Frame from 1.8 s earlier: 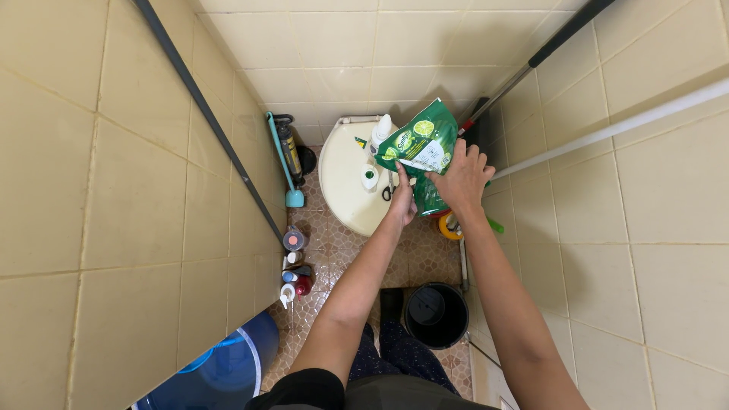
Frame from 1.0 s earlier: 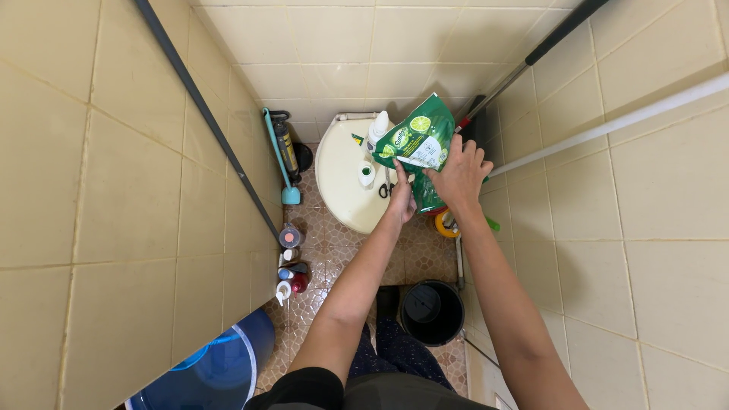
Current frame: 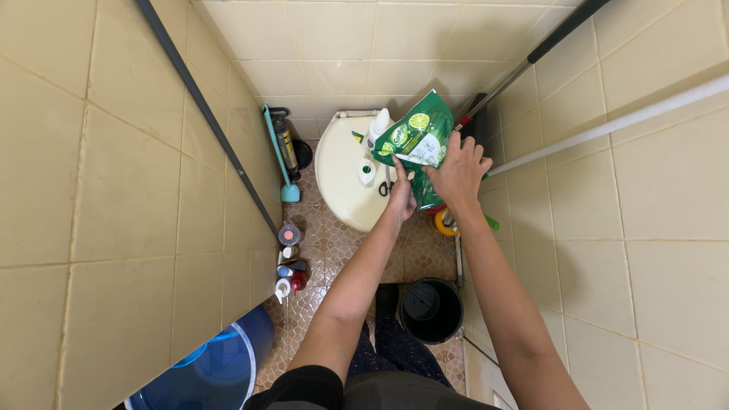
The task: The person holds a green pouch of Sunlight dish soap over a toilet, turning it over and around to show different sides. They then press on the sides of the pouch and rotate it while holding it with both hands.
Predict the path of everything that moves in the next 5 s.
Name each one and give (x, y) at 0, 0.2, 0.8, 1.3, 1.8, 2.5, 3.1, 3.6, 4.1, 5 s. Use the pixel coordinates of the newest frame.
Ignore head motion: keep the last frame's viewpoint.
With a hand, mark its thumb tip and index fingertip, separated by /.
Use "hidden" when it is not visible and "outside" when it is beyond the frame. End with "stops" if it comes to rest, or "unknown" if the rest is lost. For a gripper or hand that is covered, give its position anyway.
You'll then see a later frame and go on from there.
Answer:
green Sunlight dish soap pouch: (420, 147) (421, 147) (419, 148) (419, 146) (418, 144) (417, 145) (416, 145) (417, 144) (420, 148) (421, 162)
left hand: (391, 159)/(414, 167) (392, 159)/(415, 167) (392, 161)/(417, 169) (391, 160)/(413, 167) (391, 160)/(414, 164) (391, 161)/(415, 165) (390, 160)/(413, 165) (390, 160)/(414, 164) (391, 160)/(412, 165) (393, 164)/(397, 168)
right hand: (424, 172)/(454, 136) (424, 172)/(453, 137) (425, 174)/(451, 140) (424, 173)/(450, 138) (424, 171)/(450, 133) (424, 174)/(448, 135) (423, 172)/(448, 133) (424, 172)/(448, 134) (425, 172)/(451, 141) (422, 183)/(456, 157)

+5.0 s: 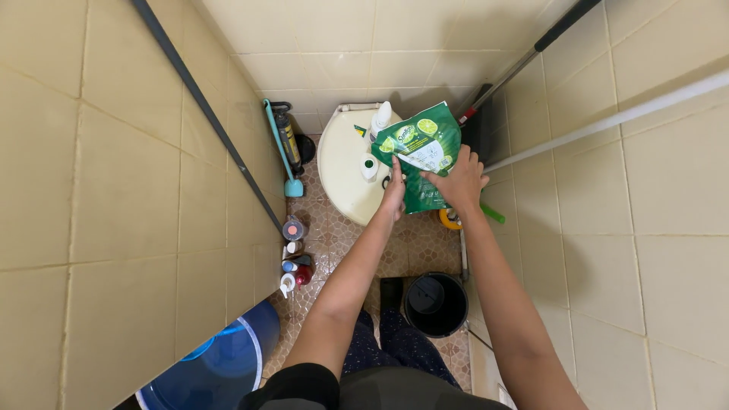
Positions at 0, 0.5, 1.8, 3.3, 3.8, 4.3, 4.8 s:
green Sunlight dish soap pouch: (421, 156) (426, 168) (365, 178) (394, 204) (403, 222) (411, 230) (407, 229)
left hand: (392, 158)/(397, 163) (400, 172)/(401, 165) (363, 220)/(319, 165) (345, 192)/(299, 155) (350, 258)/(362, 208) (376, 253)/(370, 231) (375, 235)/(369, 228)
right hand: (422, 178)/(457, 151) (424, 189)/(459, 157) (410, 200)/(379, 194) (418, 232)/(408, 203) (449, 235)/(428, 213) (449, 226)/(430, 220) (441, 231)/(424, 225)

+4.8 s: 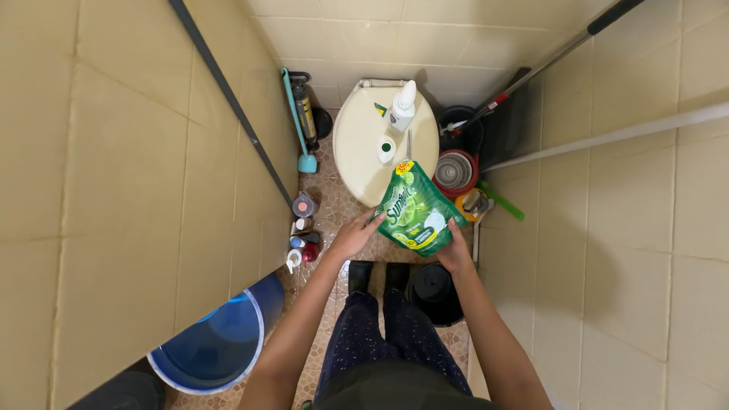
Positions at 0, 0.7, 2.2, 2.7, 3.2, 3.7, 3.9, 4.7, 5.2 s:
green Sunlight dish soap pouch: (417, 212) (412, 204) (451, 177) (449, 173) (450, 169) (449, 162) (453, 156) (414, 191) (411, 202)
left hand: (384, 215)/(378, 207) (379, 203)/(380, 203) (433, 172)/(417, 160) (426, 161)/(403, 164) (426, 161)/(413, 159) (426, 159)/(413, 153) (430, 153)/(415, 146) (410, 174)/(417, 171) (406, 180)/(392, 155)
right hand: (451, 218)/(434, 210) (452, 199)/(432, 197) (484, 176)/(471, 168) (482, 168)/(478, 157) (481, 163)/(480, 149) (481, 153)/(479, 140) (486, 148)/(483, 137) (441, 193)/(430, 171) (435, 213)/(426, 196)

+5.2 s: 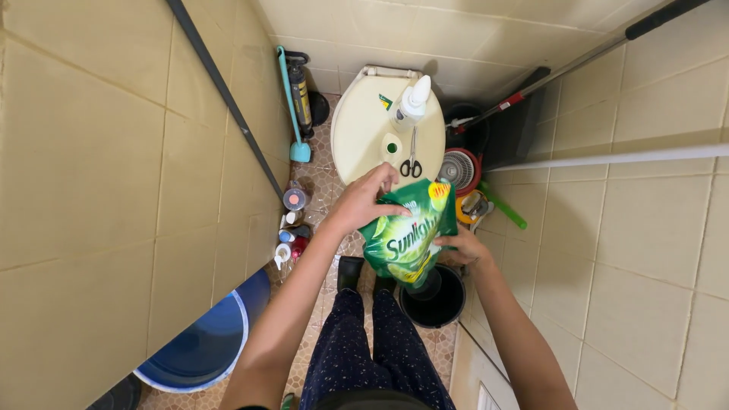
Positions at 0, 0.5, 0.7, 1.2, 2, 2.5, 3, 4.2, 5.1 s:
green Sunlight dish soap pouch: (409, 232) (404, 223) (407, 208) (402, 223) (431, 224) (441, 219) (450, 208) (396, 235) (393, 229)
left hand: (406, 216)/(392, 184) (384, 214)/(382, 173) (385, 225)/(366, 166) (374, 218)/(375, 216) (406, 235)/(404, 225) (436, 315)/(429, 246) (432, 236)/(412, 218) (375, 257)/(364, 238) (390, 230)/(381, 231)
right hand: (434, 242)/(425, 220) (448, 221)/(441, 210) (453, 213)/(444, 201) (442, 226)/(434, 202) (473, 232)/(475, 185) (456, 223)/(433, 192) (440, 226)/(428, 197) (419, 223)/(406, 194) (376, 259)/(410, 208)

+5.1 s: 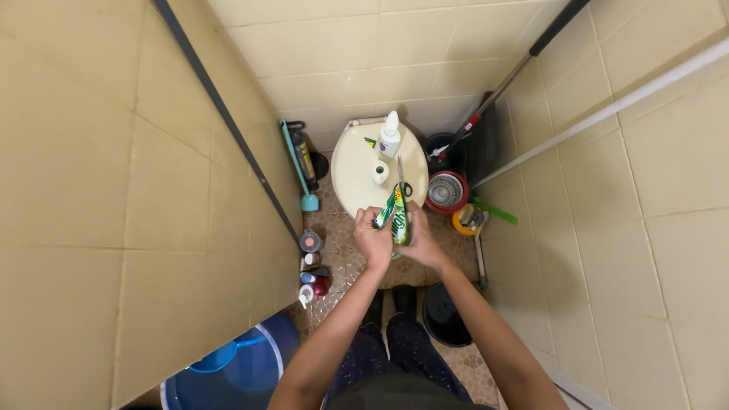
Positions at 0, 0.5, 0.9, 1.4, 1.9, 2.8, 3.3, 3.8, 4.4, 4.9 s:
green Sunlight dish soap pouch: (396, 216) (403, 204) (413, 215) (406, 203) (418, 199) (417, 199) (421, 196) (425, 195) stops
left hand: (393, 213)/(385, 214) (402, 213)/(397, 210) (407, 204)/(419, 193) (407, 201)/(387, 186) (414, 196)/(397, 190) (417, 196)/(398, 178) (421, 189)/(403, 177) (423, 188)/(405, 179) stops
right hand: (391, 250)/(408, 201) (403, 228)/(416, 201) (416, 211)/(400, 207) (432, 210)/(414, 211) (429, 205)/(433, 198) (403, 189)/(403, 169) (402, 184)/(407, 178) (401, 180)/(411, 178) stops

